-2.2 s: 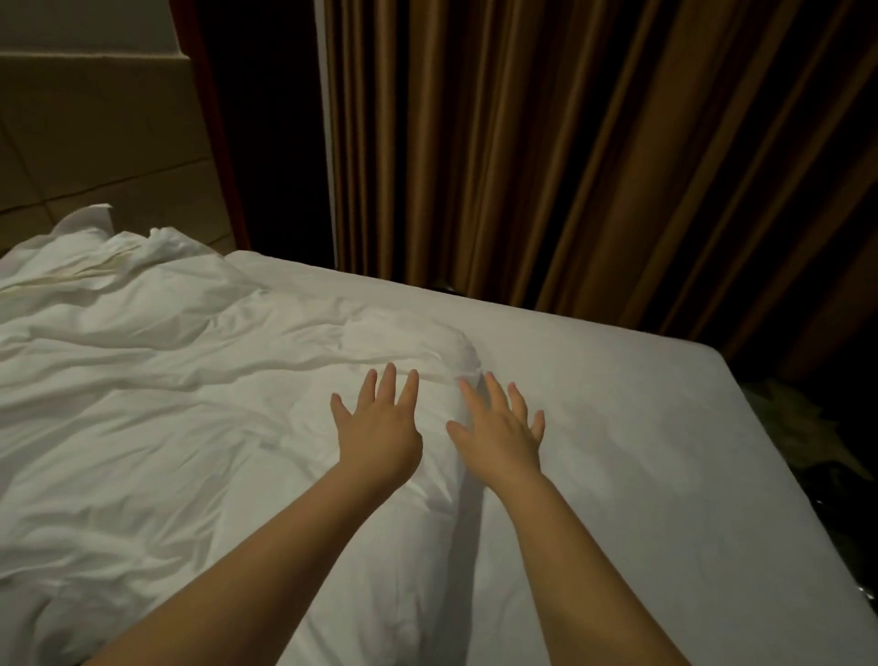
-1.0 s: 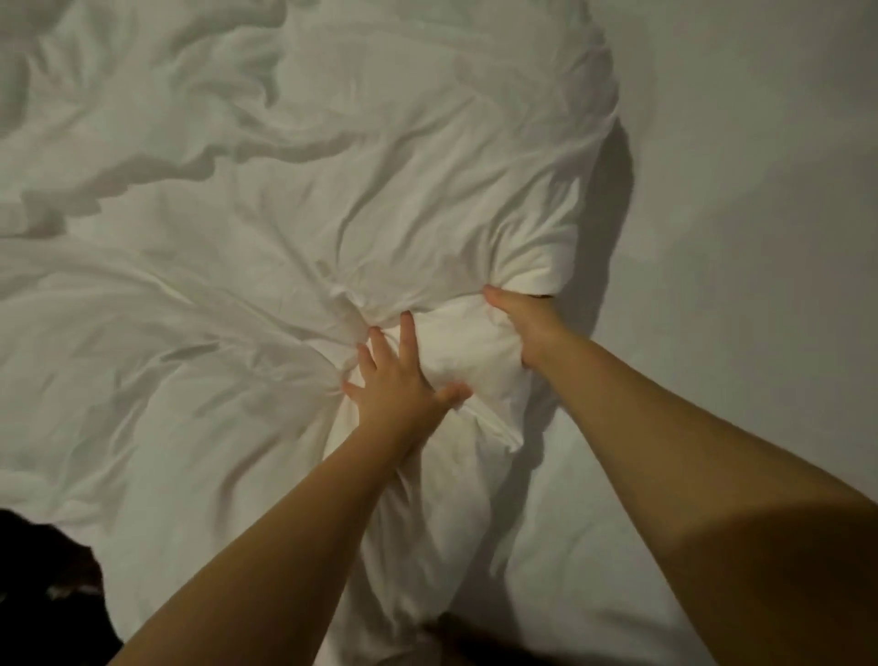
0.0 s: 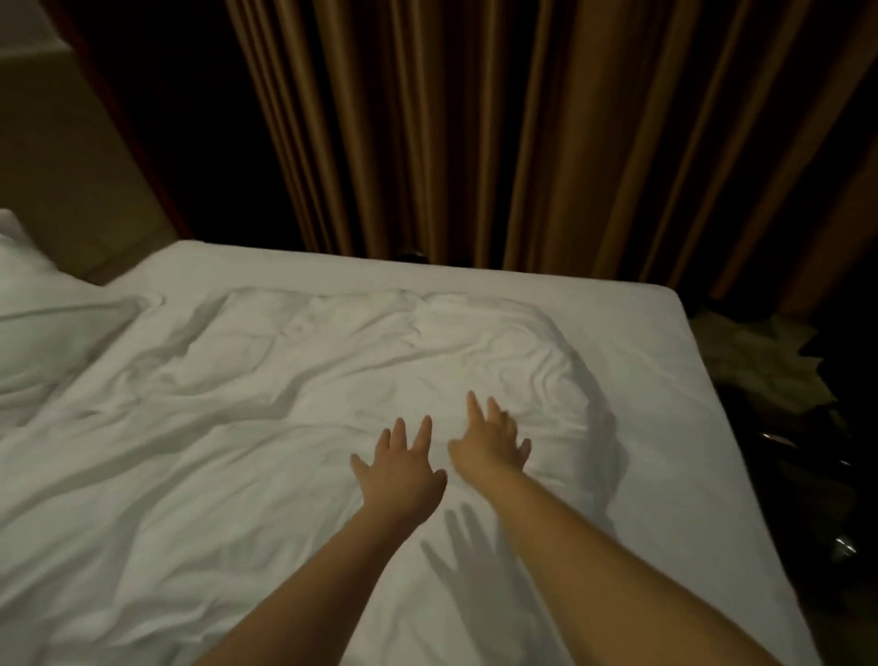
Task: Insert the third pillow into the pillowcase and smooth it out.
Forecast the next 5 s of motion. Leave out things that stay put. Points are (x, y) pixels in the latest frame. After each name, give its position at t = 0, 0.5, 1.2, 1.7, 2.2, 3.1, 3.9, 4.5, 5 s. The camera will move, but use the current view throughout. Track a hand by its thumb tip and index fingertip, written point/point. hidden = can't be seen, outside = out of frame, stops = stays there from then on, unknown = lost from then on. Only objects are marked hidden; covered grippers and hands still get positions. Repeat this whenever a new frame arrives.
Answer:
white duvet in its cover: (302, 453) (302, 453) (302, 453) (302, 453) (245, 474) (266, 495) (266, 495) (249, 474) (239, 473)
left hand: (443, 463)/(424, 407) outside outside outside outside outside outside outside outside
right hand: (457, 438)/(473, 389) outside/(0, 458) outside outside outside outside outside outside outside

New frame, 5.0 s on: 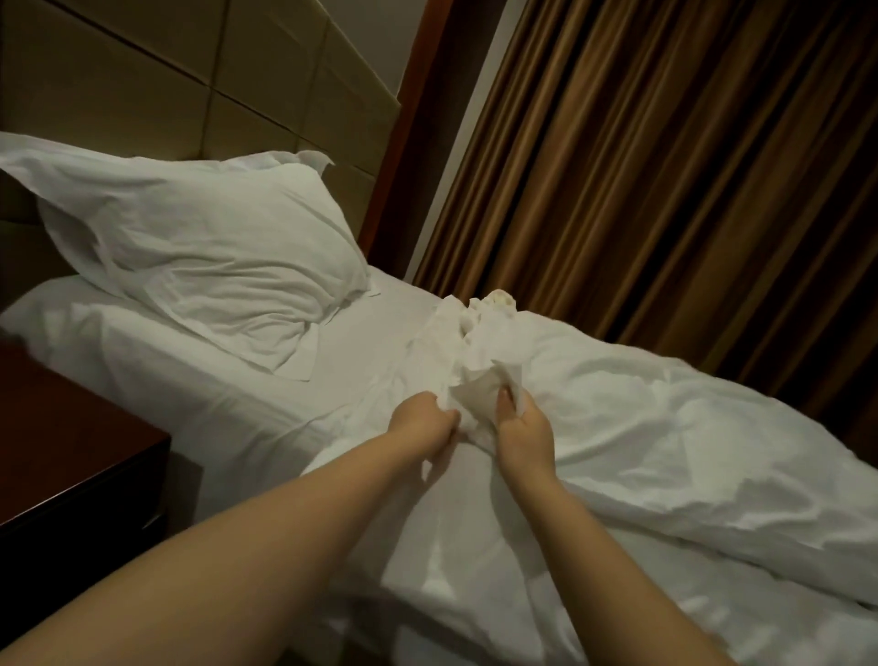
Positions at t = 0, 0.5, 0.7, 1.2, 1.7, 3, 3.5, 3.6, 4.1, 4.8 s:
white duvet in its cover: (645, 439) (680, 446) (619, 470) (603, 465) (613, 470) (599, 458) (585, 458) (567, 451) (587, 491) (609, 436)
left hand: (452, 413)/(445, 422) (424, 375)/(421, 379) (356, 522)/(359, 525) (376, 474)/(373, 507) (361, 511)/(345, 543) (341, 508)/(347, 513) (327, 455)/(363, 487) (321, 442)/(365, 491) (391, 453)/(395, 456) (749, 142)/(771, 116)
right hand: (502, 379)/(495, 369) (605, 255)/(569, 281) (403, 502)/(398, 460) (419, 470)/(424, 437) (491, 368)/(468, 352) (319, 489)/(339, 481) (326, 484)/(338, 467) (322, 488)/(334, 470) (320, 525)/(370, 465) (739, 151)/(735, 167)

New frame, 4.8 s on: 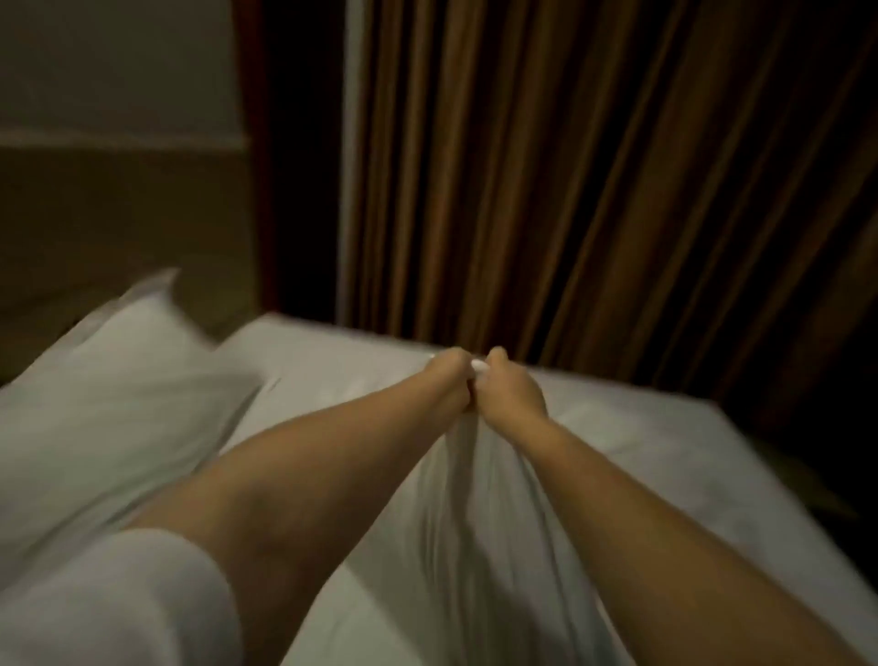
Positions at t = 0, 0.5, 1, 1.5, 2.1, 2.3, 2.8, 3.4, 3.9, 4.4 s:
white duvet in its cover: (480, 536) (711, 268) (535, 518) (535, 518) (535, 518) (535, 518) (635, 519) (635, 516) (632, 515) (661, 498)
left hand: (476, 363)/(478, 356) (510, 46)/(531, 18) (150, 647)/(153, 645) (293, 653)/outside outside outside outside outside outside outside
right hand: (474, 365)/(484, 366) (486, 54)/(509, 3) outside outside/(356, 639) outside outside outside outside outside outside

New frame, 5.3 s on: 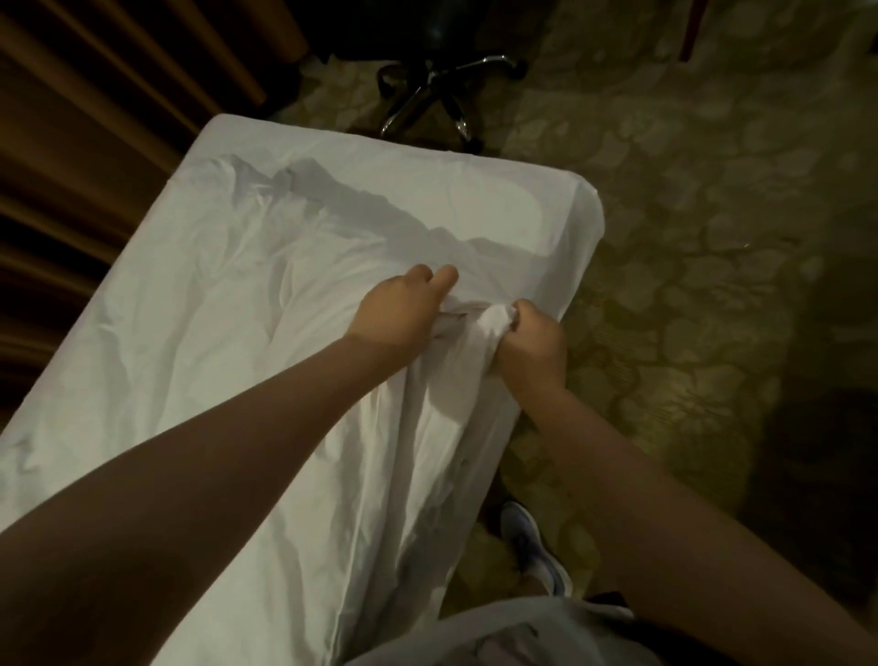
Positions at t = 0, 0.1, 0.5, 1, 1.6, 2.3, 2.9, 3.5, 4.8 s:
white duvet in its cover: (233, 371) (236, 376) (233, 380) (181, 408) (260, 209) (260, 209) (260, 209) (260, 209) (243, 331)
left hand: (433, 310)/(436, 282) (459, 315)/(448, 288) (440, 337)/(449, 300) (411, 290)/(406, 255) (550, 244)/(533, 209) outside outside outside (238, 193)/(234, 205)
right hand: (503, 317)/(506, 336) (504, 322)/(501, 335) (458, 359)/(484, 328) (482, 253)/(481, 240) (610, 207)/(588, 141) outside outside outside (253, 162)/(237, 203)

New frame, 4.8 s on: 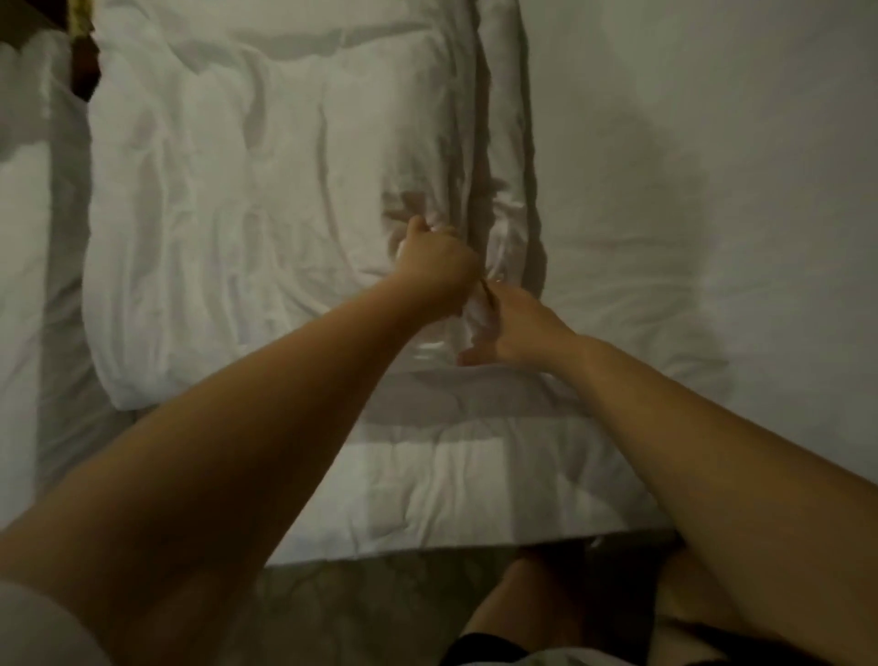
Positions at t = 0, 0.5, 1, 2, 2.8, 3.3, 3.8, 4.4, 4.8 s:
white duvet in its cover: (288, 192) (294, 119) (322, 128) (327, 163) stops
left hand: (462, 295)/(456, 275) (680, 204)/(616, 161) (683, 282)/(693, 238) outside outside unknown
right hand: (452, 357)/(467, 281) (608, 233)/(614, 216) (661, 292)/(671, 280) outside outside unknown

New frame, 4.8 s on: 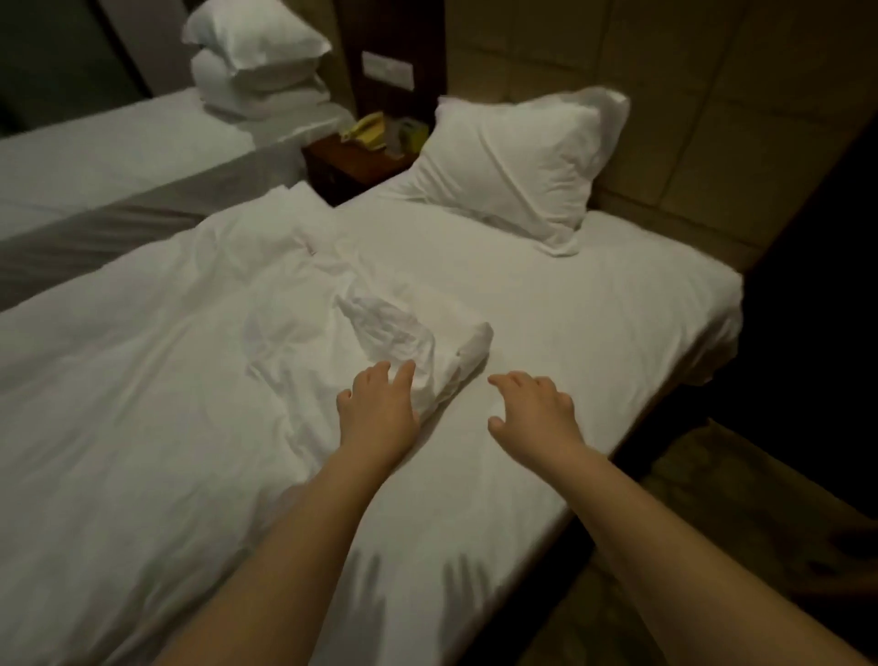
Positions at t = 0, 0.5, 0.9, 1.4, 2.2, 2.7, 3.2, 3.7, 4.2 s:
white duvet in its cover: (178, 398) (178, 398) (184, 415) (212, 407) (235, 319) (280, 346) (283, 313) (291, 307) (328, 296)
left hand: (413, 404)/(408, 354) (416, 335)/(413, 304) (396, 341)/(389, 345) (421, 358)/(422, 353) (411, 204)/(385, 181) (456, 350)/(446, 319) (456, 299)/(462, 299) (467, 327)/(472, 325) (496, 315)/(505, 322)
right hand: (491, 411)/(490, 371) (442, 339)/(436, 318) (414, 368)/(404, 357) (443, 384)/(434, 390) (442, 204)/(451, 217) (475, 313)/(475, 322) (463, 306)/(460, 310) (478, 343)/(469, 342) (513, 337)/(508, 339)

